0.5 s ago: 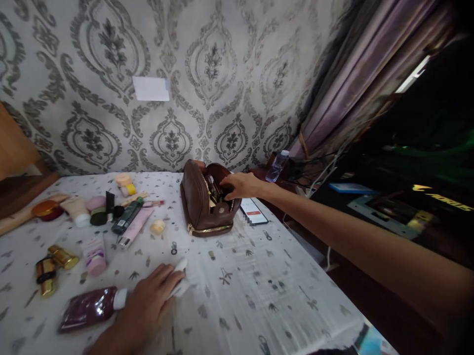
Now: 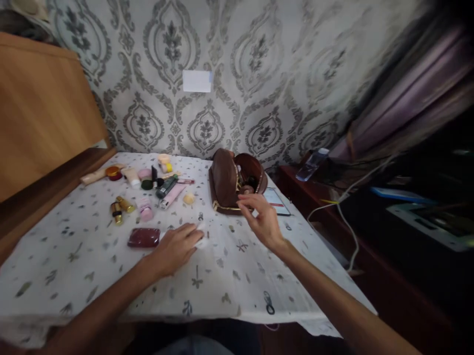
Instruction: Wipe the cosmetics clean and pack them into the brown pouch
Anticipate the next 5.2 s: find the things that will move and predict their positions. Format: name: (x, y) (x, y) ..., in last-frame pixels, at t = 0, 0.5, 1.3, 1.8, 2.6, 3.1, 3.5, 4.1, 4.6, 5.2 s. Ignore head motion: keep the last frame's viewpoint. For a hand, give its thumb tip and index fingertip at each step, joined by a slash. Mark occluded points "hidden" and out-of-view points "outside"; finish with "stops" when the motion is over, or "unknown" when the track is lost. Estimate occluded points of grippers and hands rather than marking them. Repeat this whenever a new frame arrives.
white wipe: (201, 237) (148, 232) (173, 226) (169, 225) (177, 217) (167, 222) (182, 218) (171, 220) (175, 220) (191, 217)
maroon bottle with white cap: (145, 238) (153, 240) (180, 226) (179, 224) (184, 223) (180, 218) (187, 223) (183, 219) (184, 219) (197, 218)
left hand: (188, 243)/(200, 239) (150, 247)/(150, 224) (173, 236)/(176, 218) (174, 234)/(174, 218) (178, 237)/(181, 213) (169, 227)/(170, 221) (179, 233)/(184, 212) (171, 230)/(171, 217) (175, 226)/(178, 212) (184, 229)/(194, 213)
right hand: (239, 203)/(234, 206) (186, 237)/(181, 239) (178, 224)/(180, 226) (186, 215)/(186, 220) (186, 217)/(187, 216) (189, 215)/(189, 212) (189, 213)/(194, 221) (187, 216)/(192, 217) (188, 213)/(193, 221) (200, 207)/(203, 217)

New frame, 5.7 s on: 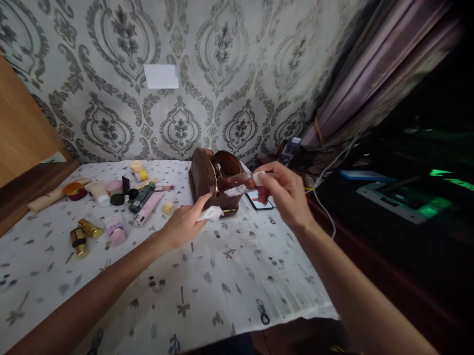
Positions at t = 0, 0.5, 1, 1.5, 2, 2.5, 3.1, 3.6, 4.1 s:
white wipe: (210, 213) (223, 218) (226, 218) (225, 220) (225, 222) (224, 222) (223, 221) hidden hidden
maroon bottle with white cap: (238, 181) (236, 174) (230, 173) (232, 181) hidden hidden hidden (234, 185) (234, 185)
left hand: (206, 215)/(210, 195) (216, 222)/(228, 204) (215, 226)/(227, 204) (215, 227)/(227, 204) (215, 229)/(227, 204) (214, 229)/(226, 206) (214, 229)/(226, 204) (213, 226)/(223, 203) (209, 250)/(208, 239)
right hand: (253, 174)/(253, 179) (239, 171)/(241, 173) (230, 172)/(229, 175) (230, 183)/(230, 182) (239, 197)/(231, 195) (229, 199)/(233, 203) (236, 198)/(230, 192) (227, 207)/(220, 201) (216, 232)/(206, 225)

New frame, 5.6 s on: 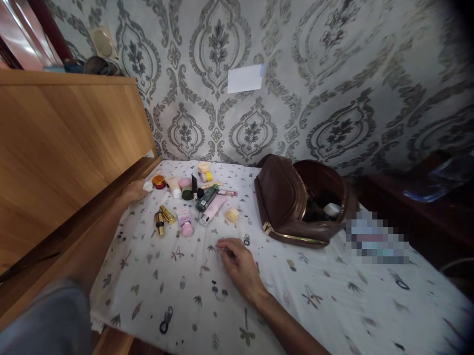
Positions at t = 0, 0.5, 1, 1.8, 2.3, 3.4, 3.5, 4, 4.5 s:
white wipe: hidden hidden (203, 163) (196, 159) (217, 232) (241, 229) (237, 227) (217, 249) (219, 252)
peach jar with blue lid: (203, 168) (203, 168) (203, 169) (202, 168) (226, 235) (235, 240) (233, 242) (224, 240) (231, 234)
right hand: (224, 250)/(215, 248) (224, 252)/(215, 249) (225, 252)/(217, 249) (223, 251)/(218, 242) (221, 245)/(231, 224) (225, 246)/(230, 233) (225, 246)/(229, 233) (219, 253)/(225, 236) (223, 247)/(230, 229)

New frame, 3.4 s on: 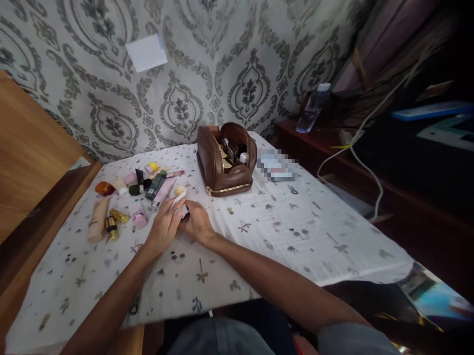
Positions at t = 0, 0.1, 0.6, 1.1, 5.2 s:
white wipe: (179, 199) (177, 199) (167, 224) (166, 225) (176, 238)
peach jar with blue lid: (184, 211) (182, 213) (173, 216) (172, 209) hidden
left hand: (180, 209)/(187, 198) (180, 209)/(186, 197) (168, 201)/(173, 201) (162, 200)/(174, 202) (182, 214)/(186, 216)
right hand: (175, 219)/(179, 207) (175, 219)/(178, 208) (172, 227)/(174, 211) (164, 220)/(173, 203) (219, 133)/(213, 130)

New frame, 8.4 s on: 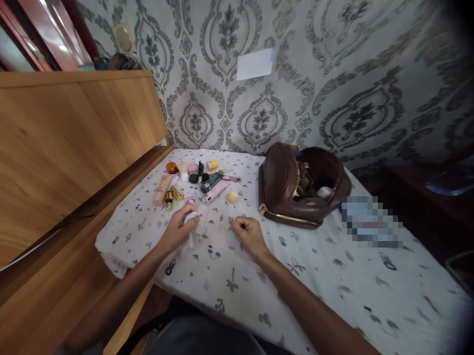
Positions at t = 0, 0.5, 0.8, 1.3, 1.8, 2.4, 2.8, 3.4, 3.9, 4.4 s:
white wipe: (191, 223) (193, 211) (193, 205) (194, 198) (198, 209) (220, 208) (213, 206) (207, 202) (200, 198) (231, 216)
short pink and white tube: (190, 198) (190, 198) (190, 198) (193, 194) (210, 200) (236, 203) (226, 202) (218, 205) (210, 211) (210, 211)
cream tube with white cap: (183, 171) (183, 171) (183, 171) (183, 171) (183, 171) (183, 171) (183, 171) (198, 177) (216, 185) (240, 202)
right hand: (229, 217)/(244, 232) (231, 218)/(244, 232) (232, 219)/(245, 231) (221, 215)/(234, 227) (221, 209)/(219, 211) (231, 204)/(228, 207) (229, 207)/(227, 202) (228, 209)/(229, 200) (230, 205)/(223, 201) (243, 211)/(235, 206)

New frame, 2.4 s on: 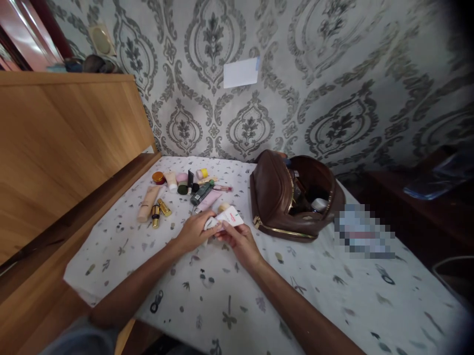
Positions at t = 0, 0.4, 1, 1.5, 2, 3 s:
white wipe: (211, 224) (204, 221) (196, 218) (189, 215) (223, 235) hidden
short pink and white tube: (227, 218) (217, 217) (208, 222) (200, 231) (200, 231) hidden
cream tube with white cap: (171, 180) (171, 180) (187, 188) (206, 198) (233, 218) (226, 231)
left hand: (220, 224)/(217, 222) (209, 219)/(205, 221) unknown
right hand: (223, 221)/(219, 223) (221, 224)/(218, 217) (220, 227)/(220, 215) (221, 224)/(214, 217) (236, 231)/(227, 223) (225, 237)/(218, 223)

